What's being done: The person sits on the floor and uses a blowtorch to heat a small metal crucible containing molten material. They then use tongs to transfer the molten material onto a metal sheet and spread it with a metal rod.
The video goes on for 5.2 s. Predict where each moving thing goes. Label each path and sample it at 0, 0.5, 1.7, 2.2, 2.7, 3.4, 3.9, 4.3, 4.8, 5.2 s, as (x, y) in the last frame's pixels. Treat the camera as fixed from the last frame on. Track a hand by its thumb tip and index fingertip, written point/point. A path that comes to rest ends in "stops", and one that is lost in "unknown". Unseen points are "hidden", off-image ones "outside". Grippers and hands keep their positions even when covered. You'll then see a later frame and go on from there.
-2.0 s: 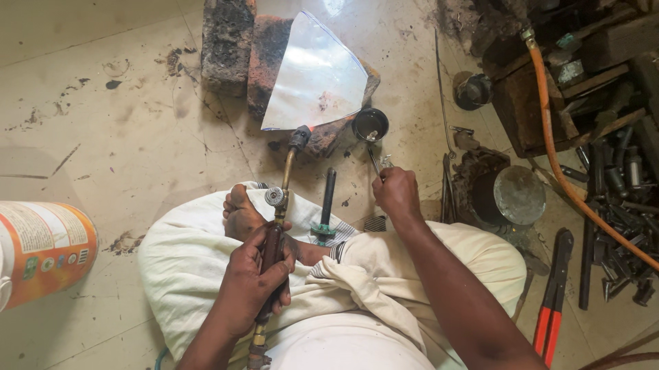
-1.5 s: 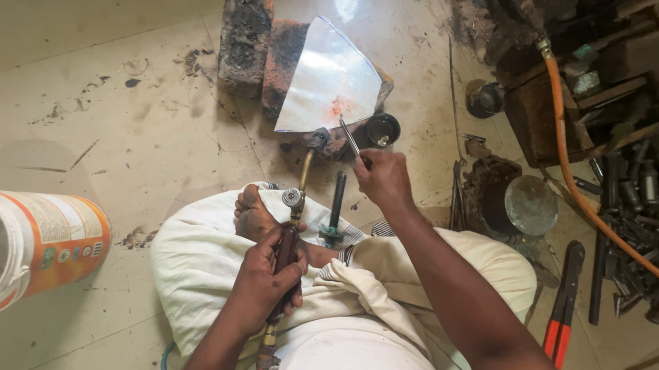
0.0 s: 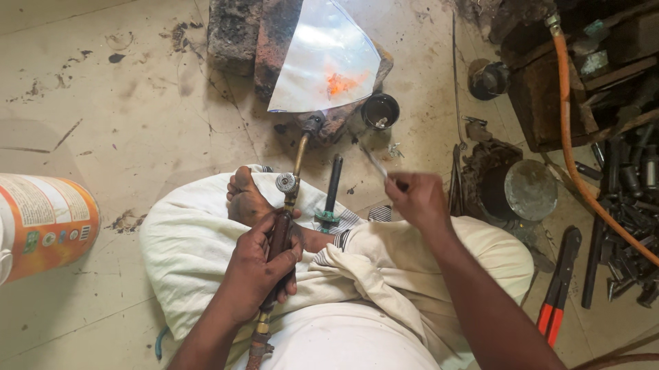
brass blowtorch with brown handle: (286, 212) (272, 206) (277, 207) (283, 208) (280, 206) (286, 205) (292, 205) stops
steel tweezers: (378, 166) (371, 112) hidden (352, 176) (345, 174) (353, 112) (386, 121) (415, 162) (403, 163) (416, 169)
black rod tool with green collar: (332, 193) (332, 193) (494, 141) (499, 136) stops
left hand: (299, 251)/(300, 217) (287, 246)/(288, 210) (287, 247)/(289, 211) (295, 246)/(296, 212) (289, 246)/(292, 211) (297, 245)/(298, 211) (304, 245)/(305, 212) stops
right hand: (384, 181)/(386, 175) (378, 134)/(382, 128) (489, 146)/(510, 150) (364, 186)/(359, 178) (354, 186)/(351, 181) (359, 126)/(362, 116) (393, 140)/(397, 127) (423, 176)/(427, 167) (411, 174)/(413, 166) (426, 180)/(427, 173)

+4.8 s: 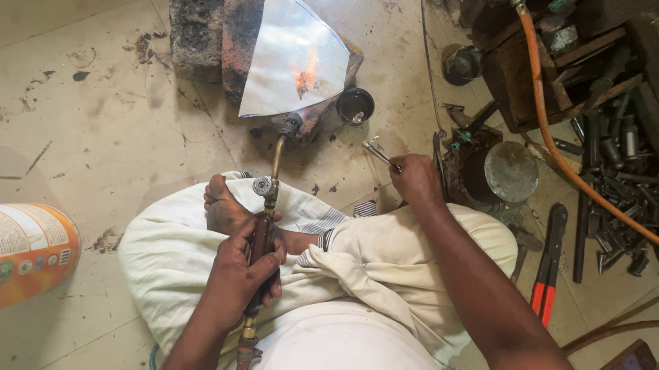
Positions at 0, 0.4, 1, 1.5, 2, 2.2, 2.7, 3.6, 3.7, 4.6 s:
brass blowtorch with brown handle: (267, 215) (267, 216) (269, 216) (268, 216) (266, 218) (268, 217) (267, 218) (268, 220) (268, 222) (256, 194)
steel tweezers: (383, 157) (396, 162) (397, 163) (393, 160) (395, 156) (393, 158) (392, 154) (398, 137) (392, 124) (394, 162)
left hand: (280, 255)/(281, 220) (281, 256)/(281, 219) (282, 257)/(283, 221) (281, 256)/(282, 221) (280, 258)/(280, 222) (280, 256)/(281, 222) (279, 257)/(281, 222) (279, 260)/(283, 227) (282, 260)/(284, 237) (272, 235)/(272, 194)
right hand: (392, 167)/(393, 159) (407, 172)/(408, 165) (404, 175)/(405, 167) (402, 172)/(403, 163) (408, 171)/(409, 161) (407, 171)/(405, 162) (407, 165)/(404, 158) (409, 147)/(411, 136) (406, 142)/(409, 134) (402, 175)/(403, 167)

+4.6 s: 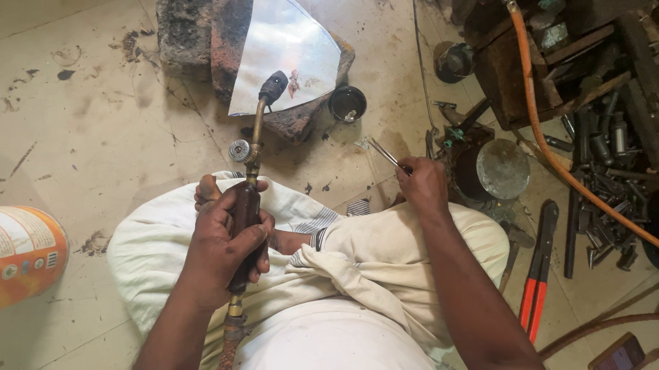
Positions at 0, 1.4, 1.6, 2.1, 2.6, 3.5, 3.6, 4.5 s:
brass blowtorch with brown handle: (249, 187) (252, 195) (252, 197) (240, 190) (235, 196) (260, 194) (263, 189) (244, 197)
steel tweezers: (388, 156) (373, 118) (367, 112) (344, 94) (341, 99) (363, 169) stops
long thin metal rod: (423, 63) (423, 63) (423, 63) (423, 63) (423, 63) (423, 63) (423, 63) (348, 106)
left hand: (266, 228)/(265, 188) (267, 237)/(268, 197) (265, 239)/(266, 199) (256, 232)/(255, 194) (251, 237)/(250, 197) (276, 234)/(274, 197) (278, 231)/(275, 195) (258, 240)/(258, 202)
right hand: (397, 170)/(398, 163) (386, 130)/(386, 122) (378, 121)/(376, 117) (359, 109)/(361, 99) (355, 117)/(359, 107) (429, 112)/(428, 106) (431, 113)/(433, 107) (408, 145)/(408, 135)

